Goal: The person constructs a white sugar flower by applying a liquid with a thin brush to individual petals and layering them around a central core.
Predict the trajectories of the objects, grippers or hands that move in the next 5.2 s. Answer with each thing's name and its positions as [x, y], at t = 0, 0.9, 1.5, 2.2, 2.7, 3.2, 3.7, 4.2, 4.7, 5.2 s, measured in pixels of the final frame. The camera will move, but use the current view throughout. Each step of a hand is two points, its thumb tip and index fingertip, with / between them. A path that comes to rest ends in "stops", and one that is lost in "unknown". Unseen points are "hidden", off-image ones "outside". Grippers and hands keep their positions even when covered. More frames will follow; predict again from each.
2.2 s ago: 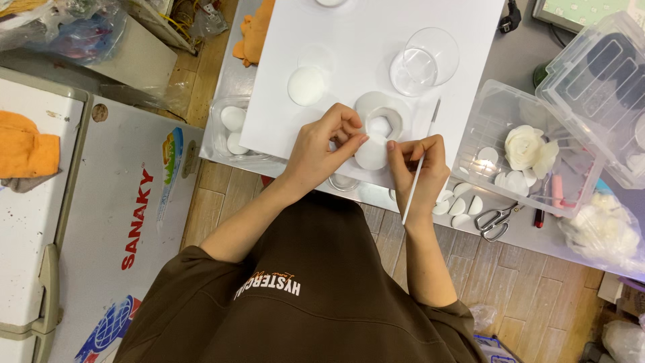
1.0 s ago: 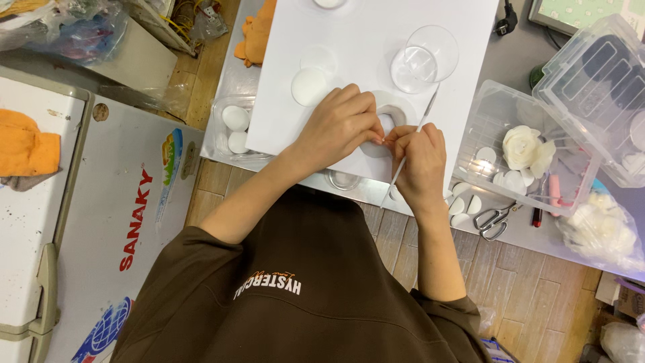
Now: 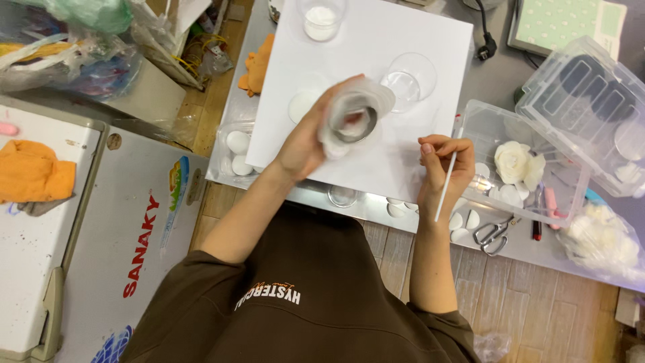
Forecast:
thin white brush: [450, 169] [435, 166] [431, 165] [416, 162] [450, 65] [442, 159] [420, 158] [411, 177] [402, 173] [399, 171]
white sugar flower on metal ring: [355, 117] [375, 144] [378, 128] [373, 140] [365, 123] stops
round white sugar petal: [303, 106] [303, 106] [303, 106] [303, 106] [307, 107] [306, 103] [298, 96] [367, 158] [359, 153] [358, 153]
left hand: [326, 99]/[358, 81] [347, 125]/[386, 118] [355, 129]/[372, 105] [317, 115]/[319, 86] [311, 120]/[299, 94] [311, 115]/[305, 81] [303, 101]/[301, 83] [364, 143]/[368, 136] [357, 134]/[350, 120] [357, 135]/[352, 124]
right hand: [424, 144]/[441, 152] [402, 155]/[426, 155] [399, 156]/[423, 154] [381, 172]/[400, 165] [413, 58]/[418, 75] [423, 137]/[422, 128] [388, 158]/[406, 141] [387, 151]/[411, 156] [376, 141]/[400, 152] [374, 140]/[397, 151]

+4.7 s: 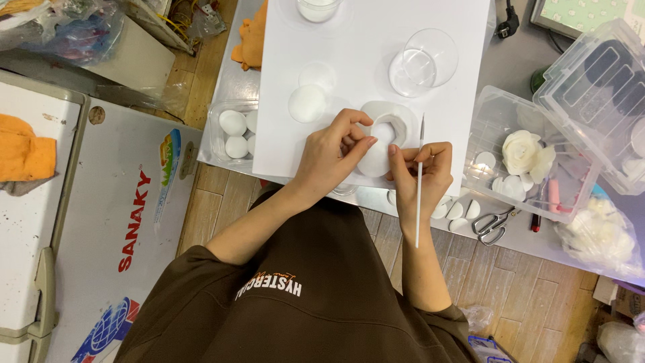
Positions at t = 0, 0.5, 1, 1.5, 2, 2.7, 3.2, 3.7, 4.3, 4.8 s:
thin white brush: [419, 182] [416, 180] [417, 176] [420, 170] [415, 169] [469, 164] [476, 167] [489, 167] [472, 180] [455, 183]
white sugar flower on metal ring: [387, 127] [387, 127] [387, 127] [387, 127] [394, 132] [407, 140] [406, 143] [427, 143] [386, 148] [398, 151]
left hand: [373, 139]/[367, 124] [373, 140]/[368, 127] [376, 143]/[373, 132] [382, 152]/[382, 143] [385, 155]/[376, 147] [393, 160]/[383, 150] [407, 163]/[412, 124] [416, 162]/[435, 120] [317, 94]/[419, 100] [345, 90]/[420, 121]
right hand: [393, 146]/[419, 158] [391, 145]/[415, 158] [392, 143]/[416, 155] [391, 144]/[417, 149] [399, 153]/[409, 155] [445, 137]/[457, 138] [461, 140]/[462, 136] [480, 142]/[482, 126] [461, 154]/[464, 140] [431, 151]/[449, 154]

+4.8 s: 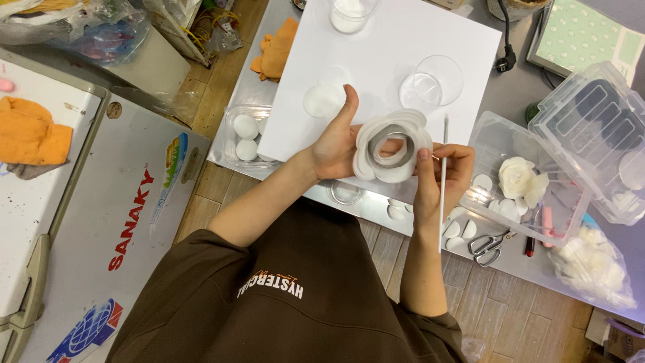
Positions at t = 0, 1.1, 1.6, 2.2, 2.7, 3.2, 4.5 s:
thin white brush: [443, 182] [450, 184] [450, 180] [487, 177] [486, 52] [462, 147] [421, 147]
round white sugar petal: [322, 101] [322, 101] [322, 101] [322, 101] [325, 105] [323, 103] [382, 129]
left hand: [346, 86]/[414, 123] [386, 142]/[409, 88] [387, 181]/[404, 98] [366, 153]/[395, 146] [335, 121]/[322, 78] [327, 123]/[325, 81] [383, 136]/[373, 115]
right hand: [422, 150]/[439, 155] [436, 163]/[451, 151] [427, 155]/[446, 151] [484, 166]/[490, 140] [444, 75]/[456, 76] [451, 132]/[452, 122] [390, 133]/[413, 142]

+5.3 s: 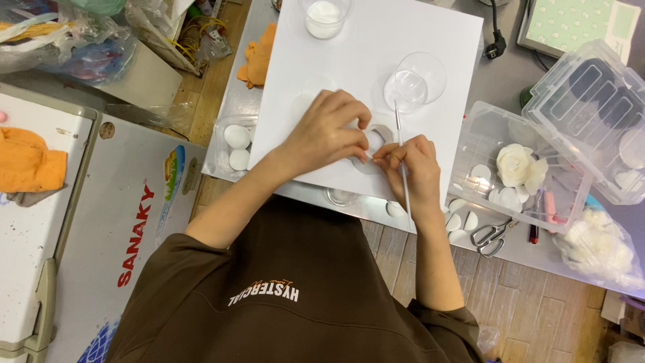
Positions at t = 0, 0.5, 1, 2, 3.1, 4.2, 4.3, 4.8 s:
thin white brush: [403, 164] [432, 151] [463, 72] [407, 184] [422, 154] [414, 170] [412, 173] [407, 174]
white sugar flower on metal ring: [375, 142] [374, 139] [371, 156] [360, 162] [377, 155] [377, 146] stops
round white sugar petal: [304, 107] [304, 107] [324, 115] [302, 102] [379, 149] [371, 165] stops
left hand: [365, 161]/[356, 148] [377, 166]/[369, 152] [336, 124]/[325, 102] [296, 98]/[293, 90] [371, 146]/[379, 110] [376, 159]/[365, 136] [376, 161]/[365, 151] [369, 163]/[361, 155]
right hand: [381, 158]/[394, 164] [418, 147]/[411, 128] [442, 68]/[448, 74] [368, 185]/[383, 160] [392, 136]/[412, 148] [376, 159]/[400, 166] [374, 162]/[398, 167] [377, 164]/[395, 172]

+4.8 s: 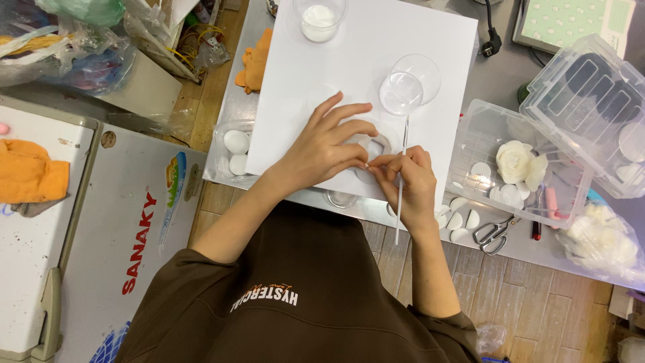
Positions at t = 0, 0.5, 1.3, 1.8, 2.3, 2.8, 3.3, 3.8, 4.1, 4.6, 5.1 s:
thin white brush: [402, 178] [417, 164] [458, 84] [466, 107] [410, 166] [407, 168] [407, 166] [393, 184] [392, 186] [401, 177] [444, 72]
white sugar flower on metal ring: [371, 152] [376, 153] [366, 166] [360, 166] [360, 166] [360, 166] [360, 166] [361, 156] [361, 154] [366, 155] [365, 158]
round white sugar petal: hidden hidden hidden [308, 119] [360, 149] [367, 165] [363, 162] [360, 178] [360, 177] [365, 177] hidden
left hand: [364, 169]/[356, 161] [370, 164]/[361, 159] [356, 164]/[356, 161] [311, 121]/[303, 85] [349, 142]/[342, 125] [364, 171]/[357, 143] [361, 174]/[354, 145] [358, 180]/[354, 167] [360, 180]/[350, 171] [355, 176]/[353, 168] [352, 175]/[347, 167]
right hand: [372, 169]/[390, 177] [387, 168]/[402, 168] [437, 79]/[453, 87] [462, 96]/[464, 99] [377, 162]/[389, 149] [375, 163]/[397, 159] [371, 165]/[398, 156] [367, 177]/[383, 180] [367, 174]/[387, 178] [377, 172]/[388, 169] [414, 75]/[421, 83]

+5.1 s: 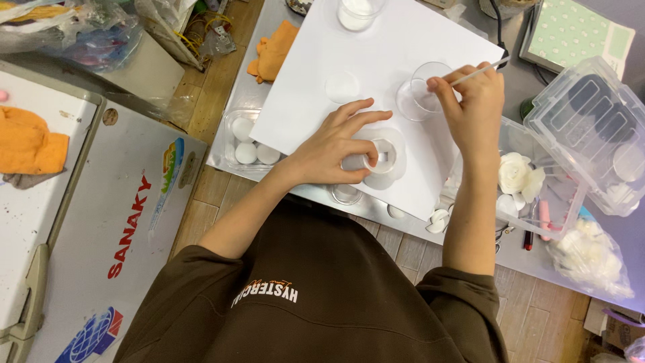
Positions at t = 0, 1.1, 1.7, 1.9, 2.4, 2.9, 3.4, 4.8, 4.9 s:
thin white brush: [464, 78] [448, 151] [440, 155] [442, 155] [443, 157] [443, 158] [488, 159] [471, 146] [466, 148]
round white sugar petal: [343, 87] [343, 87] [343, 87] [343, 87] [343, 87] [343, 87] [343, 87] [420, 134] [417, 138]
left hand: [363, 173]/[359, 165] [365, 175]/[363, 162] [367, 175]/[386, 124] [366, 175]/[385, 125] [367, 174]/[385, 126] [366, 174]/[385, 125] [371, 169]/[395, 124] [401, 174]/[391, 109] [390, 172]/[391, 108]
right hand: [434, 78]/[439, 87] [413, 146]/[400, 157] [404, 146]/[397, 149] [402, 144]/[395, 149] [403, 143]/[397, 146] [403, 144]/[396, 147] [484, 144]/[465, 133] [433, 138]/[457, 148] [429, 140]/[452, 149]

